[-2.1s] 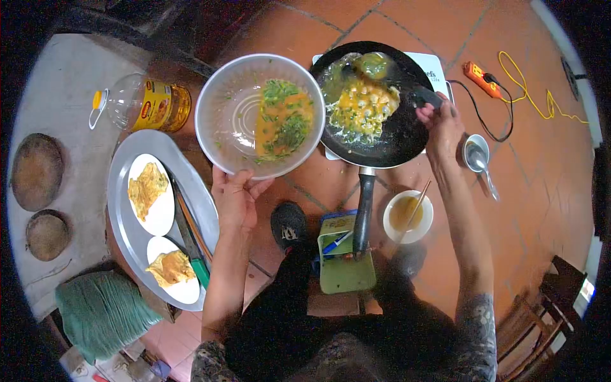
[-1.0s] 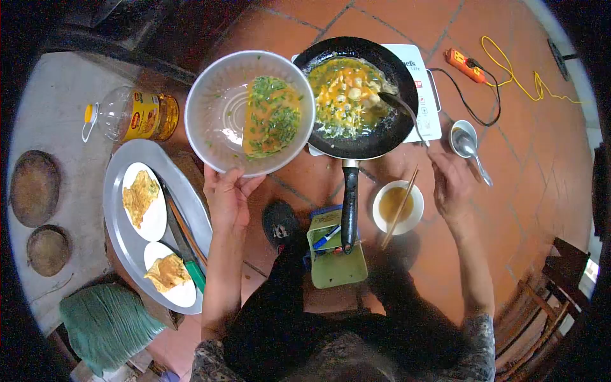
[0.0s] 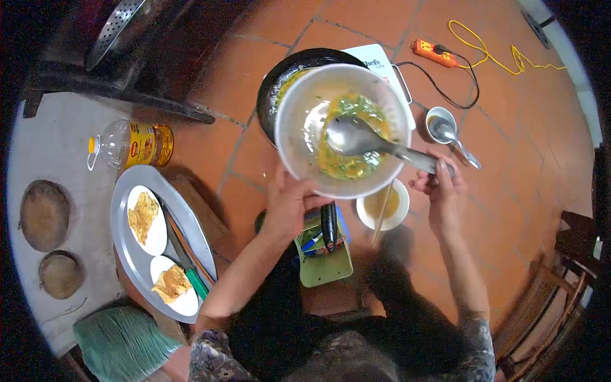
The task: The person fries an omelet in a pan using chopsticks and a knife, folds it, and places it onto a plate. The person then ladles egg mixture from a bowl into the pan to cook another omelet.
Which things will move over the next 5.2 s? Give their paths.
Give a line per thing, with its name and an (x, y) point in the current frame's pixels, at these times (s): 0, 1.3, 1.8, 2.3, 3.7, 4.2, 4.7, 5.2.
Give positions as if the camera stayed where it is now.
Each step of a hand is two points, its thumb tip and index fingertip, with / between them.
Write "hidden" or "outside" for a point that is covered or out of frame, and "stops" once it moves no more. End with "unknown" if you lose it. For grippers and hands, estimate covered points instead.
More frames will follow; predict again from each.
translucent plastic mixing bowl: (342, 132) (454, 211) (452, 223) stops
large metal ladle spoon: (372, 143) (446, 214) stops
left hand: (315, 181)/(302, 154) (346, 376)/(375, 350) (351, 377)/(369, 364) outside/(346, 366) (329, 379)/(341, 359) (330, 378)/(337, 360) (335, 377)/(327, 367) (312, 373)/(325, 354)
right hand: (442, 163)/(431, 152) (449, 235)/(447, 228) (437, 260)/(432, 255) outside (372, 354)/(357, 331) (369, 351)/(374, 333) (370, 345)/(376, 328) (344, 249)/(354, 237)

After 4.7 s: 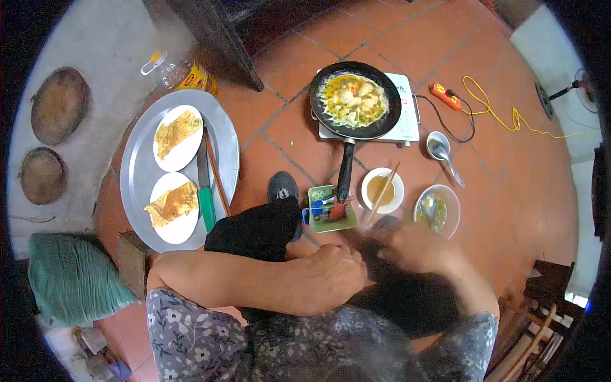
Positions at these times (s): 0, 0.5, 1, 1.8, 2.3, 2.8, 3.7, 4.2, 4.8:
left hand: (353, 282)/(344, 272) (325, 283)/(340, 263) (317, 267)/(332, 246) (321, 265)/(341, 241) (333, 267)/(345, 242) (333, 269)/(347, 242) (331, 268)/(347, 242) (323, 267)/(347, 239) (321, 265)/(345, 240)
right hand: (383, 255)/(388, 243) (360, 192)/(365, 193) (344, 179)/(346, 179) (356, 180)/(359, 178) (356, 181)/(359, 182) stops

